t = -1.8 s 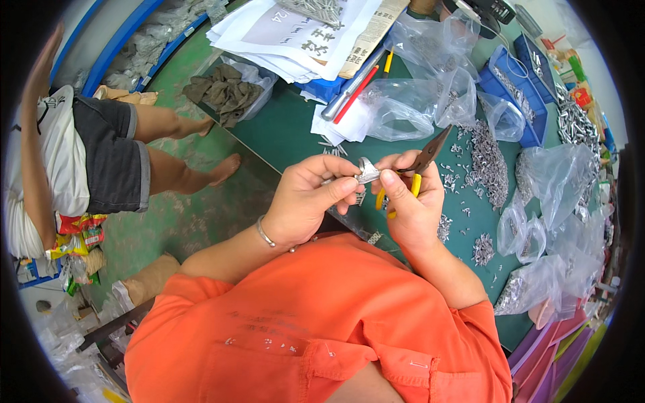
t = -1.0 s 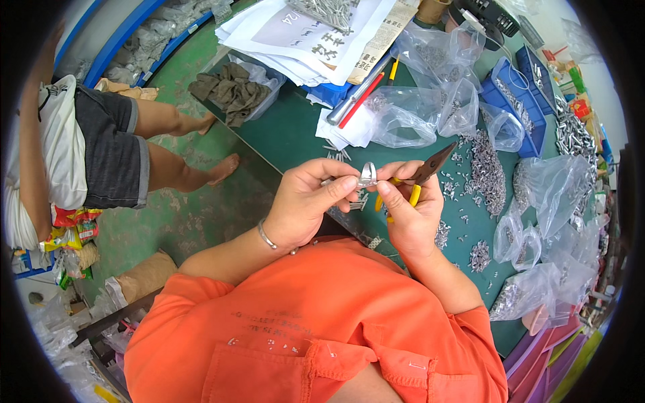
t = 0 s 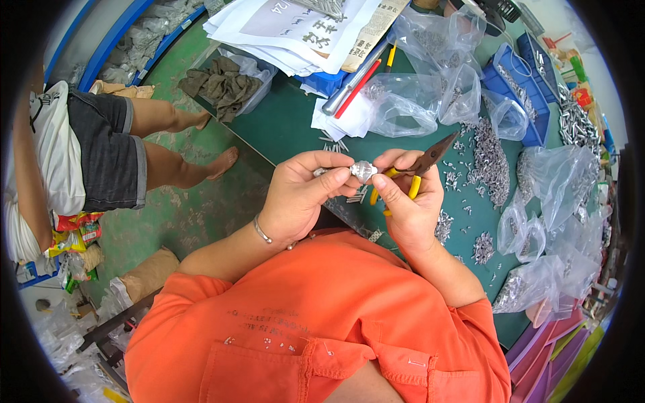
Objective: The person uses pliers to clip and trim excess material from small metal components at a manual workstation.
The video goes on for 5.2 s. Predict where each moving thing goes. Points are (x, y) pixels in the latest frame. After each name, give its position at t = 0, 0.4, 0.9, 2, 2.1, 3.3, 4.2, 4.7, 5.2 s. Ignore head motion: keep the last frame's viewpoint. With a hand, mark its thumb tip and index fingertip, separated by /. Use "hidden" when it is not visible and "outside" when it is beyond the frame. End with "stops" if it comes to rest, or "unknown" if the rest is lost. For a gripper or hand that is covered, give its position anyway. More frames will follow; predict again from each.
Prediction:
yellow-handled pliers: (414, 172) (412, 170) (412, 172) (407, 168) (407, 168) (396, 174) stops
silver metal ring: (364, 170) (363, 169) (362, 172) (366, 176) (367, 176) (366, 183) (367, 183) stops
silver metal ring: (319, 172) (320, 170) (322, 170) (322, 173) (323, 173) (354, 162) (346, 171) (349, 171) (353, 169)
left hand: (342, 170)/(350, 161) (340, 169)/(349, 158) (344, 169)/(352, 157) (345, 176)/(351, 164) (346, 176)/(352, 165) (342, 181)/(345, 135) (343, 169)/(343, 158) (339, 169)/(343, 160) (341, 173)/(344, 164)
right hand: (376, 183)/(398, 164) (374, 181)/(396, 161) (373, 179)/(394, 162) (373, 177)/(389, 161) (373, 177)/(390, 161) (359, 187)/(377, 171) (357, 187)/(379, 170) stops

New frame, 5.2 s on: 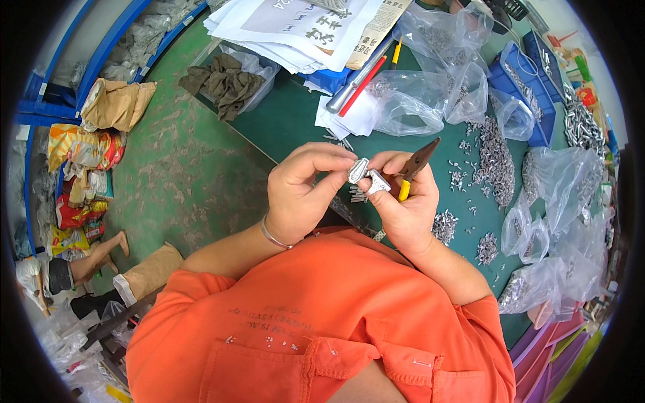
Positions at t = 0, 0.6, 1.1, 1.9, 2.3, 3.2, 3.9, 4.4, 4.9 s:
silver metal ring: (377, 183) (382, 178) (382, 178) (384, 177) (383, 179) (378, 184) (380, 182) (390, 176) (385, 176)
left hand: (346, 173)/(349, 165) (360, 191)/(357, 157) (359, 183)/(358, 161) (349, 175)/(349, 166) (347, 173)/(347, 158) (344, 168)/(342, 158) (342, 164)/(346, 155) (357, 184)/(352, 152) (357, 184)/(350, 148)
right hand: (366, 187)/(388, 172) (371, 177)/(384, 164) (372, 177)/(385, 162) (376, 169)/(385, 161) (369, 180)/(393, 161) (367, 184)/(387, 167) (372, 178)/(391, 163) (380, 169)/(394, 160) (371, 176)/(393, 160)

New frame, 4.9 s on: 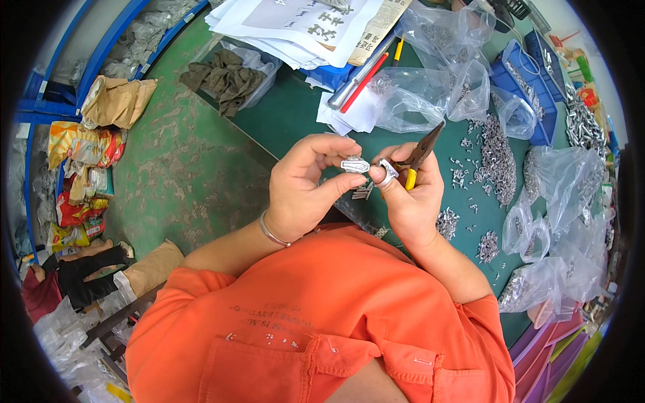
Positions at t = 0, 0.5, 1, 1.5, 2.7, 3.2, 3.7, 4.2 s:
yellow-handled pliers: (412, 165) (405, 175) (416, 164) (412, 166) (409, 168) (400, 175) (376, 156) (194, 211)
silver metal ring: (387, 172) (378, 171) (360, 159) (353, 153) (358, 161) (354, 165) (279, 124) (147, 209)
silver metal ring: (355, 165) (357, 172) (350, 175) (346, 171) hidden (338, 177) (273, 146) (158, 224)
left hand: (359, 180)/(352, 144) (364, 189)/(364, 157) (341, 155)/(357, 151) (338, 149)/(353, 150) (350, 157)/(356, 151) (339, 152)/(352, 157) (255, 132)/(267, 110) (139, 224)/(137, 203)
right hand: (372, 173)/(395, 156) (377, 176)/(391, 156) (387, 166)/(398, 152) (379, 170)/(396, 156) (371, 174)/(392, 160) (363, 181)/(381, 166) (358, 189)/(349, 141) (218, 220)/(171, 199)

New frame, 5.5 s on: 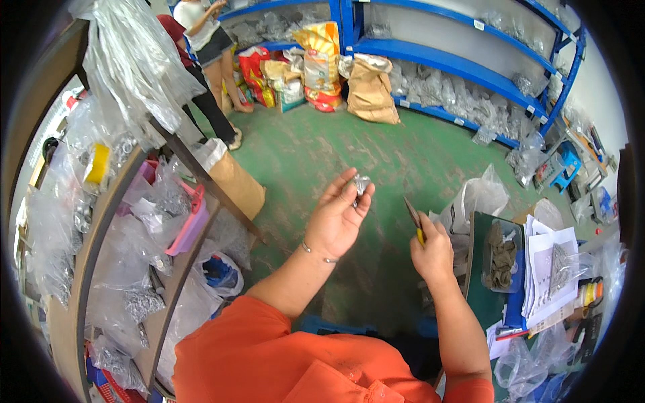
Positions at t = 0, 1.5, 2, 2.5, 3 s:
yellow-handled pliers: (418, 226) (430, 280) (426, 261) (436, 270) (446, 289)
silver metal ring: (361, 183) (393, 214) (330, 283) (315, 288) (343, 258)
silver metal ring: (356, 200) (384, 231) (318, 301) (306, 302) (334, 267)
left hand: (349, 187)/(352, 171) (384, 205)/(393, 210) (320, 277)/(334, 283) (306, 284)/(314, 285) (335, 253)/(340, 255)
right hand: (418, 241)/(423, 214) (429, 285)/(433, 277) (428, 273)/(429, 263) (438, 280)/(442, 270) (446, 291)/(449, 279)

